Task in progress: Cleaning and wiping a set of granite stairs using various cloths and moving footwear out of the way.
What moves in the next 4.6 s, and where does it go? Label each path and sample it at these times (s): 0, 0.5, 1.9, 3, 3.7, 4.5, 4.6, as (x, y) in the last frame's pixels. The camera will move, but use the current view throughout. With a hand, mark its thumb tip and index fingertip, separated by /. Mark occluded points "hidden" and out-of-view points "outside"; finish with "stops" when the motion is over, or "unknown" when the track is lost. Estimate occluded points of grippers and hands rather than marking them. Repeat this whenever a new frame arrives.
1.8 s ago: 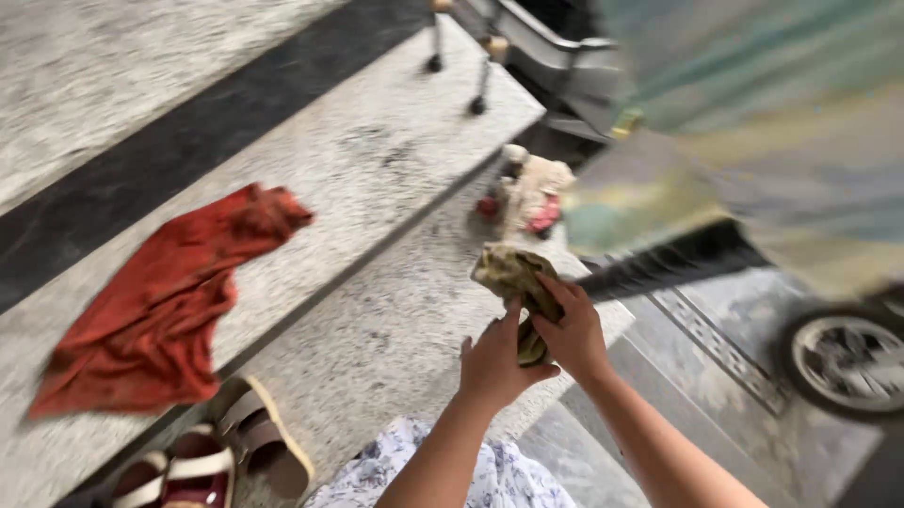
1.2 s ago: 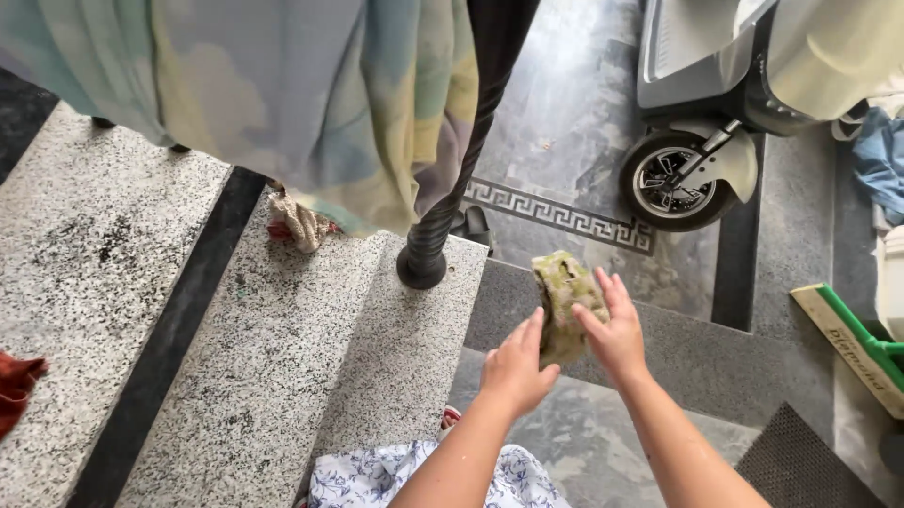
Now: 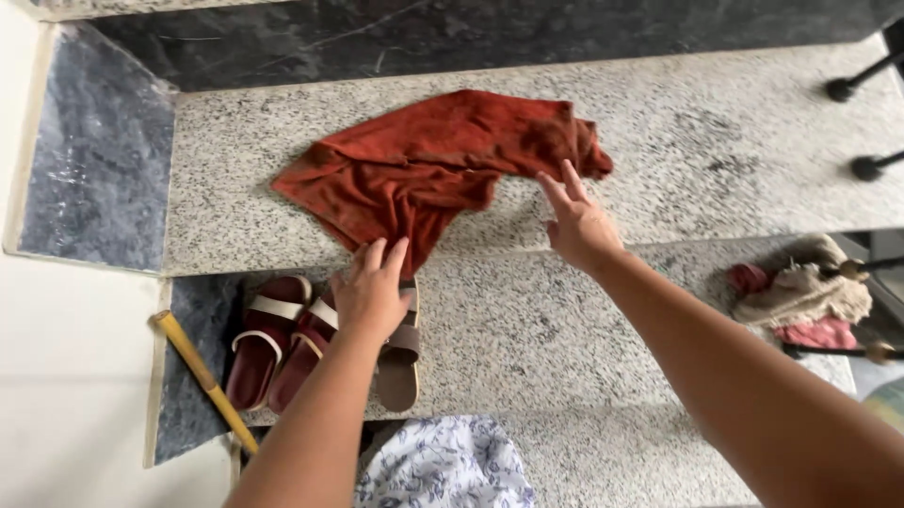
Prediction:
rust red cloth: (431, 162) (419, 192) (482, 208) (546, 131) (521, 156) (393, 139) (303, 151)
left hand: (412, 295)/(401, 237) (345, 283)/(357, 258) (305, 221)/(297, 239) (343, 114)/(337, 131) (350, 113)/(306, 107) (313, 269)/(249, 222) (314, 269)/(251, 223)
right hand: (555, 226)/(543, 175) (576, 175)/(573, 184) (600, 176)/(599, 189) (812, 146)/(834, 136) (709, 118)/(724, 119) (335, 122)/(405, 89) (250, 146)/(307, 96)

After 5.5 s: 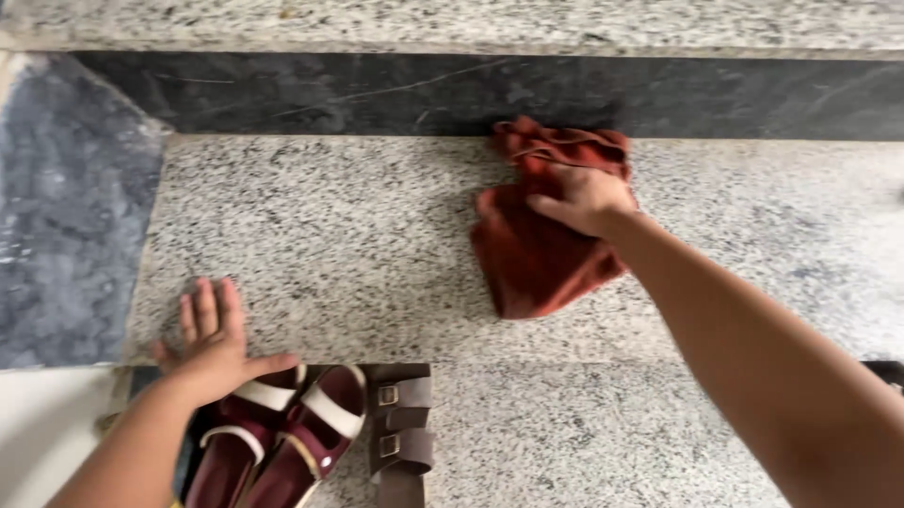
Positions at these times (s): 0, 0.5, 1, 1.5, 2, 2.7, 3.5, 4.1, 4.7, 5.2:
rust red cloth: (551, 223) (776, 277) (471, 268) (192, 312) (479, 311) (876, 335) (715, 188) (831, 299) (883, 323) (859, 250)
left hand: (298, 361)/(223, 280) (301, 349)/(225, 272) (314, 358)/(229, 273) (187, 463)/(97, 423) (466, 385)/(409, 325) (751, 301)/(715, 235) (743, 311)/(699, 245) (740, 310)/(697, 242) (741, 308)/(706, 238) (760, 84)/outside
right hand: (530, 206)/(549, 169) (753, 262)/(796, 231) (429, 281)/(453, 220) (159, 391)/(159, 295) (444, 353)/(448, 286) (876, 326)/outside (666, 185)/(697, 149) (841, 300)/(879, 264) (879, 296)/outside (826, 214)/(862, 198)

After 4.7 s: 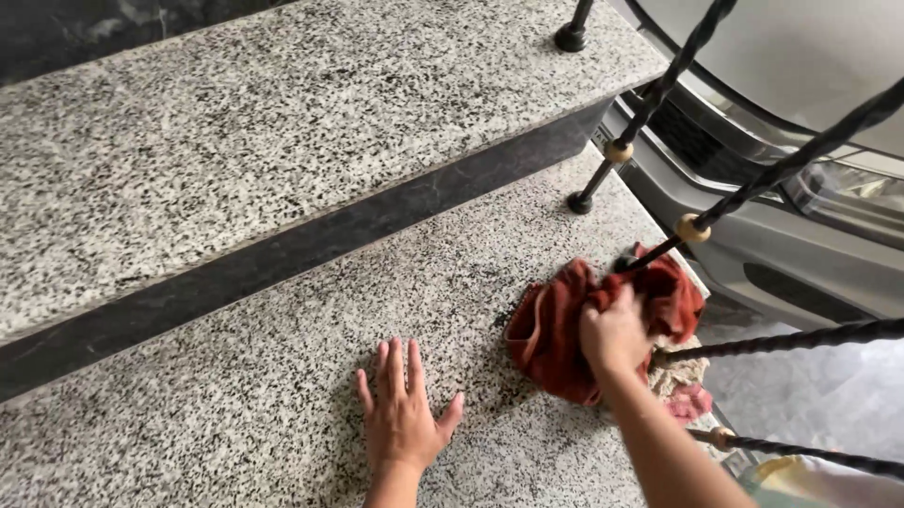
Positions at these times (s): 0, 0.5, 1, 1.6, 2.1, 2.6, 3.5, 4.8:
rust red cloth: (600, 322) (554, 273) (506, 194) (561, 154) (373, 266) (378, 250) outside (562, 292)
left hand: (458, 388)/(406, 339) (340, 230)/(307, 130) (342, 224)/(291, 116) (343, 208)/(293, 113) (346, 209)/(289, 110) outside outside (432, 437)/(402, 346)
right hand: (583, 305)/(617, 278) (519, 254)/(543, 226) (517, 157)/(514, 173) (562, 142)/(597, 121) (345, 292)/(352, 248) (352, 292)/(349, 244) outside (527, 287)/(554, 250)

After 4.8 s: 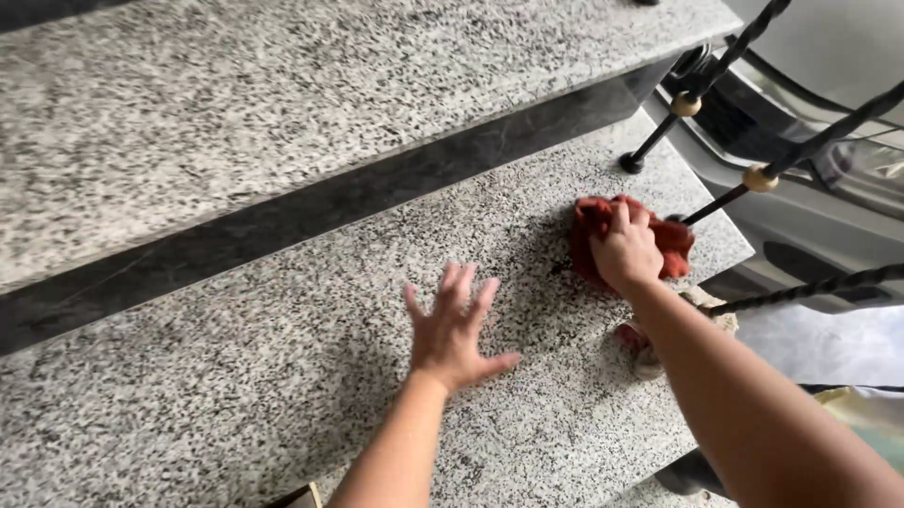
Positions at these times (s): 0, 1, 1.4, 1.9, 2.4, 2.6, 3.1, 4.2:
rust red cloth: (629, 243) (792, 329) (726, 201) (719, 276) (786, 347) (679, 358) (665, 139) (527, 284)
left hand: (518, 364)/(489, 280) (503, 354)/(472, 278) (501, 349)/(469, 280) (503, 344)/(469, 276) (500, 348)/(466, 282) (500, 347)/(465, 282) (499, 339)/(467, 273) (497, 355)/(458, 274)
right hand: (593, 237)/(622, 203) (821, 302)/(870, 299) (737, 209)/(741, 193) (718, 258)/(703, 265) (820, 325)/(781, 301) (724, 333)/(718, 314) (708, 110)/(723, 102) (543, 286)/(533, 258)

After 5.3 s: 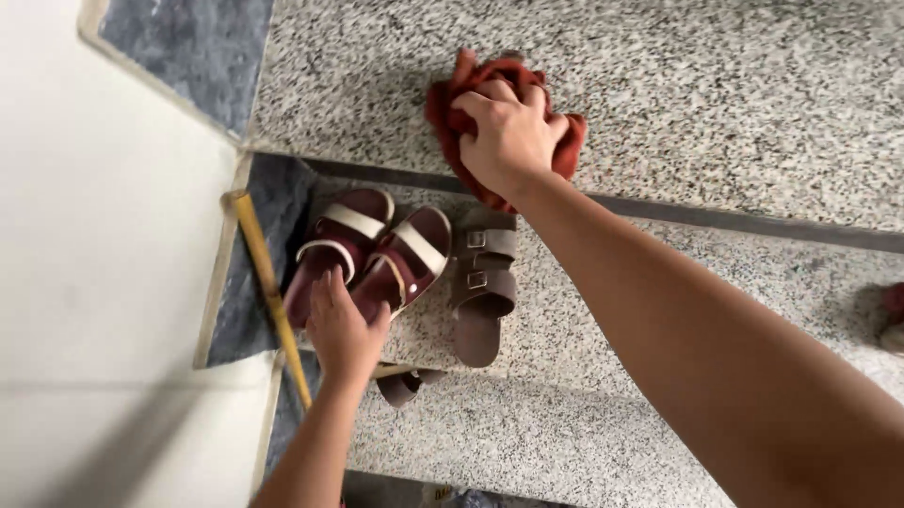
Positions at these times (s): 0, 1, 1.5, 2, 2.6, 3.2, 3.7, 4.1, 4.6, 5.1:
rust red cloth: (501, 130) (603, 273) stops
pair of maroon and white sandals: (367, 261) (340, 259) (363, 51) (342, 43) hidden hidden (329, 58) stops
brown buckled sandal: (483, 286) (483, 286) (483, 286) (483, 286) (483, 286) (483, 286) (483, 286) (497, 264) (479, 75) (463, 115)
brown buckled sandal: (401, 382) (401, 382) (401, 382) (401, 382) (391, 372) (443, 445) (573, 289) (579, 295) (580, 82) (563, 27)
left hand: (388, 302)/(339, 266) (326, 231)/(309, 252) (349, 3)/(335, 24) (359, 75)/(318, 54) (401, 374)/(389, 374) (414, 445)/(417, 427) (536, 314)/(495, 305) (509, 301)/(510, 292) (514, 73)/(505, 69) (536, 51)/(478, 51)
right hand: (480, 139)/(469, 104) (520, 201)/(553, 121) (536, 209)/(552, 127) (538, 219)/(551, 137) (516, 301)/(515, 244) (522, 376)/(517, 346) (660, 330)/(666, 304) (680, 265)/(696, 219) (718, 250)/(679, 173) (689, 269)/(680, 180)

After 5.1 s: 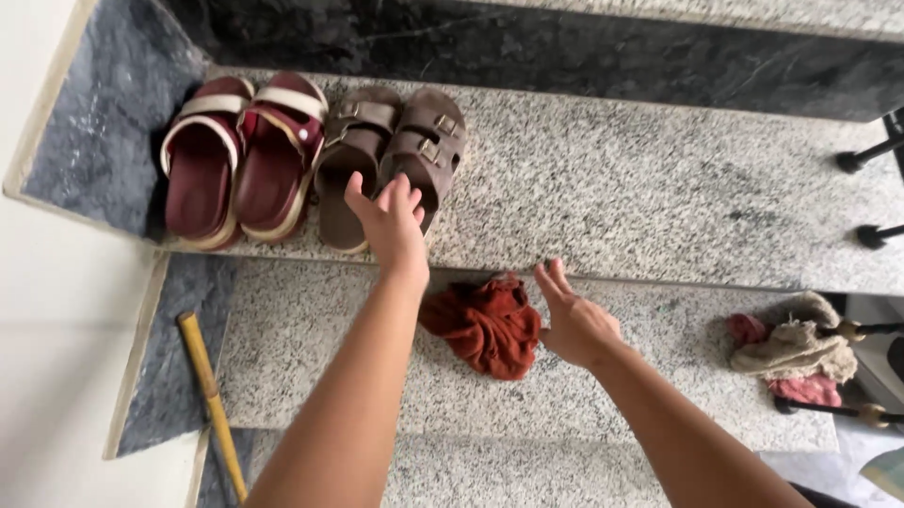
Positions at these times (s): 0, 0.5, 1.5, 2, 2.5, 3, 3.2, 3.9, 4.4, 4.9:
rust red cloth: (487, 327) (480, 331) (646, 393) (625, 372) (362, 311) (470, 321) (577, 325) (480, 381) (288, 310) (281, 377)
brown buckled sandal: (421, 158) (408, 225) stops
broom with yellow bamboo handle: (215, 409) (215, 409) (215, 409) (215, 409) (215, 409) (215, 409) (215, 409) (215, 409) (233, 353) (226, 471)
left hand: (398, 179)/(360, 174) (384, 391)/(367, 372) (533, 395)/(527, 373) (370, 403)/(311, 347) (345, 427)/(298, 352) (345, 425)/(299, 351) (347, 423)/(303, 349) (320, 375)/(281, 331) (235, 374)/(233, 331) (228, 437)/(202, 412)
right hand: (551, 333)/(537, 260) (454, 361)/(456, 342) (677, 434)/(672, 403) (587, 357)/(641, 337) (325, 350)/(359, 278) (454, 368)/(454, 309) (554, 366)/(567, 308) (435, 424)/(463, 359) (246, 353)/(256, 287) (261, 445)/(248, 396)

